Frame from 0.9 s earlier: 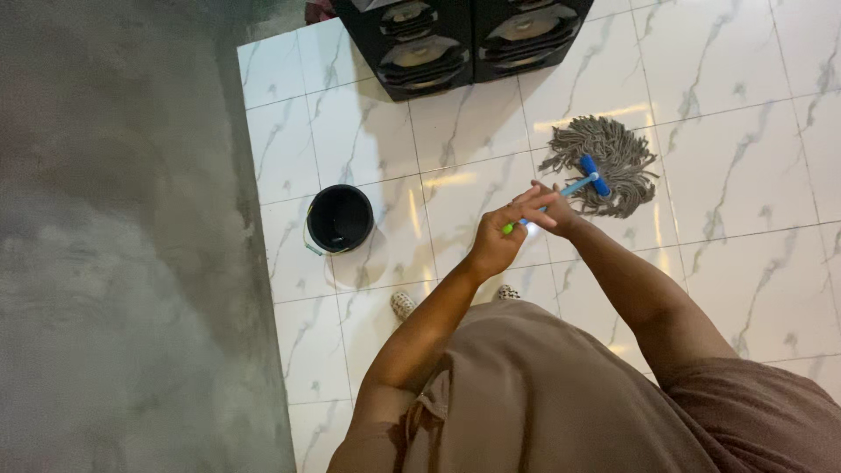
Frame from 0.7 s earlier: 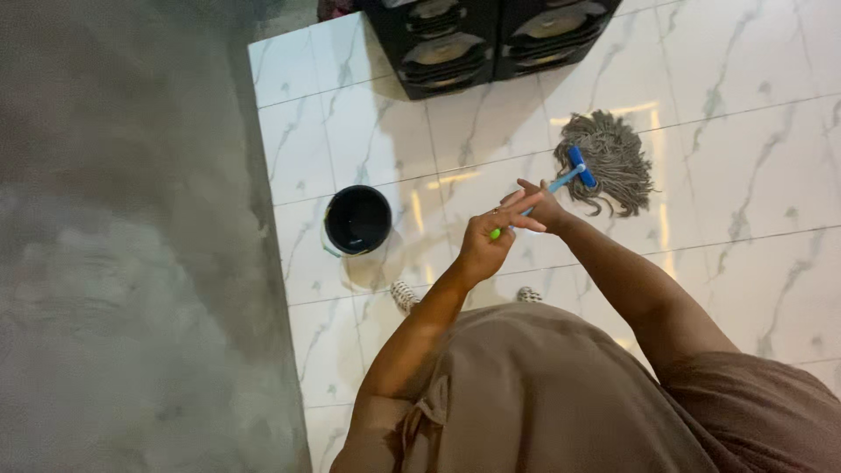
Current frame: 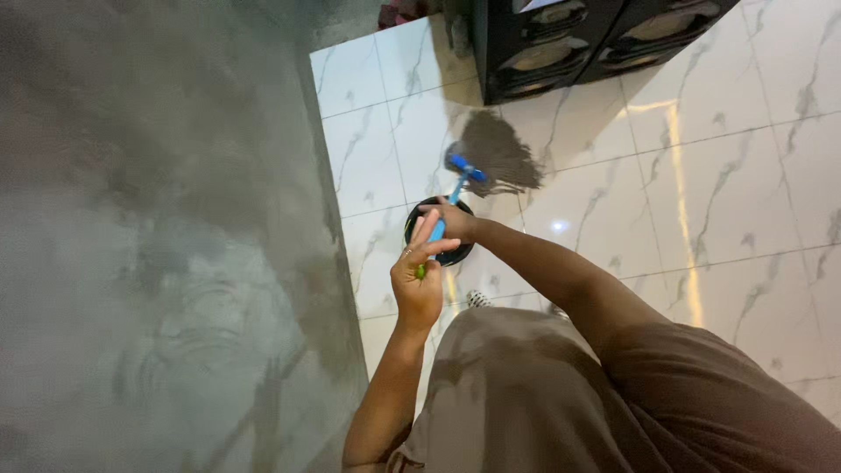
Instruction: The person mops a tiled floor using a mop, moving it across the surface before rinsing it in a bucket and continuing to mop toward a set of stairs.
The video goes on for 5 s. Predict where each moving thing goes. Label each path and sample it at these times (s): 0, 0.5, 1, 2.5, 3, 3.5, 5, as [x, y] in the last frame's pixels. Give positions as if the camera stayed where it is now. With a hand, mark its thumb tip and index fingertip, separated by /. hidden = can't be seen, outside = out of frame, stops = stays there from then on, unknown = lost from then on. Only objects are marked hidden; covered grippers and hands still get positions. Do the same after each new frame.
string mop with blue handle: [464, 176] [431, 184] [501, 170] [394, 181] [394, 154] [409, 128] [292, 103]
left hand: [433, 264]/[457, 243] [434, 274]/[447, 263] [428, 271]/[436, 262] [349, 309]/[369, 296] [311, 251]/[327, 244] [320, 195]/[334, 183] [281, 181]/[295, 170]
right hand: [427, 239]/[420, 222] [425, 255]/[427, 249] [454, 243]/[456, 240] [385, 261]/[400, 253] [371, 223]/[381, 219] [378, 182]/[390, 177] [318, 164]/[329, 160]

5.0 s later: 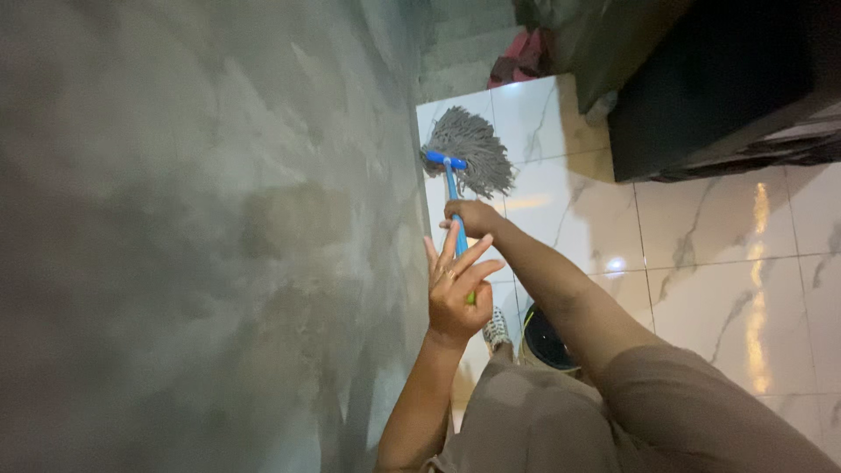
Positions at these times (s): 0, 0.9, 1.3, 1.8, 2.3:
string mop with blue handle: [449, 171] [513, 191] [518, 196] [426, 148] [401, 139]
left hand: [475, 276]/[499, 267] [508, 302]/[532, 308] [507, 320]/[520, 334] [417, 296]/[433, 302] [379, 271]/[394, 276]
right hand: [443, 225]/[451, 221] [498, 233]/[501, 222] [502, 239]/[513, 233] [428, 210]/[441, 208] [407, 207]/[418, 205]

